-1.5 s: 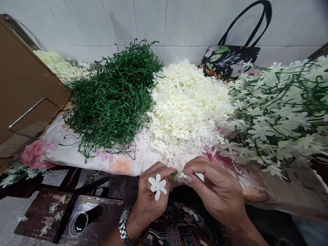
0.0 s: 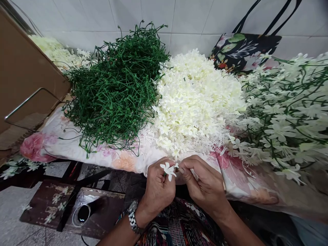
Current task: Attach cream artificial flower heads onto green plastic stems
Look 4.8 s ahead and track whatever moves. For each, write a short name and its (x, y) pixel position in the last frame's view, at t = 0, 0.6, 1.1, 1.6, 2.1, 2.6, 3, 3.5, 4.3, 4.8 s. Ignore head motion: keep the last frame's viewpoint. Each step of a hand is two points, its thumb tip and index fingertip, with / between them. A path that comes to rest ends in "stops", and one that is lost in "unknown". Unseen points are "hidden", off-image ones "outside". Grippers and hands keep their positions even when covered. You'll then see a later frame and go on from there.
green stem with cream flowers: (172, 169) (171, 169) (173, 172) (174, 172) (175, 172) (176, 173) (177, 173) (169, 176) (171, 177) (170, 174)
right hand: (185, 167)/(180, 173) (183, 173)/(182, 164) (194, 172)/(185, 172) (193, 172)/(186, 174) (189, 170)/(185, 176) (187, 170)/(184, 176) (187, 169)/(183, 175) (187, 176)/(181, 177) (188, 177)/(184, 182) (188, 180)/(182, 182)

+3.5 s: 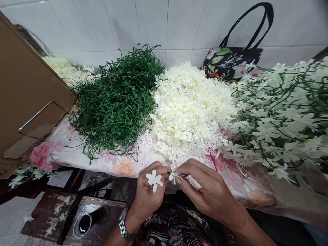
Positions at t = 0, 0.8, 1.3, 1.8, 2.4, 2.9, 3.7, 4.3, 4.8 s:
green stem with cream flowers: (165, 178) (167, 179) (166, 176) (169, 182) (173, 190) (172, 189) (168, 180) (170, 173) (171, 174)
left hand: (168, 173)/(172, 182) (169, 176)/(177, 183) (174, 174)/(175, 181) (174, 181)/(177, 191) (175, 189)/(171, 201) (173, 190)/(169, 199) (174, 179)/(174, 186) (169, 174)/(175, 180) (166, 177)/(173, 181)
right hand: (181, 177)/(176, 179) (183, 178)/(179, 184) (182, 181)/(176, 183) (189, 183)/(183, 182) (183, 189)/(180, 194) (187, 186)/(180, 188) (185, 185)/(179, 186) (181, 172)/(178, 177) (180, 170)/(176, 175)

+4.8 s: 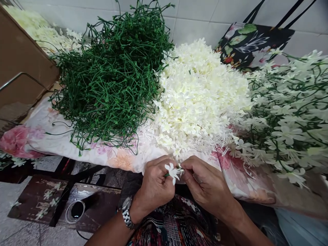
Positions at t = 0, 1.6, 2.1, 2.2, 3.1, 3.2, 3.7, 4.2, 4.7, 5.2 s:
green stem with cream flowers: (175, 172) (165, 164) (166, 166) (165, 166) (165, 170) (164, 169) (163, 167) (169, 172) (171, 172) (171, 167)
left hand: (169, 175)/(177, 180) (166, 163)/(163, 164) (171, 167)/(169, 171) (170, 167)/(169, 170) (168, 167)/(169, 174) (168, 168)/(170, 176) (168, 164)/(171, 169) (174, 168)/(180, 176) (169, 170)/(174, 179) (172, 167)/(176, 175)
right hand: (187, 169)/(182, 174) (193, 169)/(190, 178) (201, 161)/(198, 168) (200, 161)/(198, 168) (196, 161)/(195, 169) (194, 162)/(195, 169) (199, 169)/(195, 170) (186, 174)/(182, 175) (183, 169)/(179, 174) (187, 170)/(183, 171)

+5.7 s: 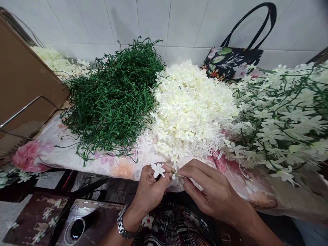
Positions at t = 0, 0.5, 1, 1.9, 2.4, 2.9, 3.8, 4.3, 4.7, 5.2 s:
green stem with cream flowers: (166, 172) (166, 172) (166, 173) (267, 122) outside stops
cream flower head: hidden hidden hidden hidden hidden hidden (184, 181) (173, 170) (173, 171) (176, 174)
white plastic stamen: hidden hidden hidden hidden hidden hidden hidden hidden (200, 154) (208, 162)
left hand: (171, 172)/(172, 180) (172, 172)/(170, 179) (170, 173)/(172, 180) (173, 185)/(173, 156) (165, 173)/(175, 177) (165, 166)/(174, 169) (189, 182)/(198, 184) (175, 168)/(175, 170) (173, 172)/(172, 171) (180, 174)/(177, 174)

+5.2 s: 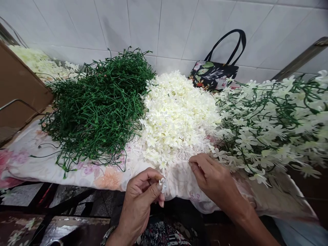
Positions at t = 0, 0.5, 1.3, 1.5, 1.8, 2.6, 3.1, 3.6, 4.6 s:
cream flower head: (162, 183) (162, 186) (161, 187) (163, 187) (163, 190) (163, 196) (163, 195) (159, 191) (176, 183)
white plastic stamen: (195, 168) (203, 177) (188, 188) (183, 191) (175, 198) hidden hidden (163, 193) (179, 183)
left hand: (167, 183)/(164, 183) (167, 184)/(164, 183) (166, 184)/(163, 184) (165, 183)/(163, 183) (165, 187)/(166, 186) (159, 195)/(168, 191) (159, 194)/(167, 193) (158, 189)/(159, 194) (112, 176)/(124, 180)
right hand: (194, 162)/(190, 168) (213, 179)/(208, 180) (202, 178)/(198, 181) (202, 179)/(198, 185) (186, 197)/(179, 204) (172, 193)/(166, 199) (170, 192)/(167, 199) (165, 199)/(162, 184) (181, 186)/(178, 184)

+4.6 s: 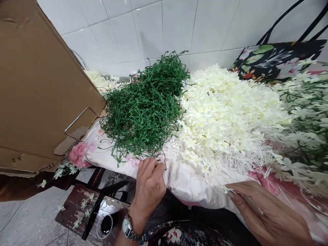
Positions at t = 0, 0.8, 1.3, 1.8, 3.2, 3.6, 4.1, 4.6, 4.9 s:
cream flower head: (226, 190) (230, 192) (230, 193) (228, 203) (211, 190) (209, 189) (213, 196) stops
white plastic stamen: (231, 191) (237, 193) (236, 195) (234, 204) hidden hidden (220, 198) (226, 199) (223, 197)
green plastic stem: (165, 161) (181, 172) (179, 171) (192, 183) (212, 207) (212, 207) (210, 210) (213, 203) (211, 200)
left hand: (155, 170)/(165, 175) (167, 168)/(171, 170) (167, 163)/(172, 168) (184, 179)/(193, 184) (201, 190)/(210, 203) (201, 189)/(210, 201) (206, 192)/(210, 202) (207, 193)/(214, 203) (205, 193)/(214, 205)
right hand: (233, 194)/(228, 191) (239, 194)/(233, 194) (238, 196)/(233, 195) (233, 202)/(228, 202) (221, 190)/(218, 201) (220, 189)/(217, 200) (220, 201)/(213, 192) (227, 199)/(221, 205) (223, 197)/(217, 200)

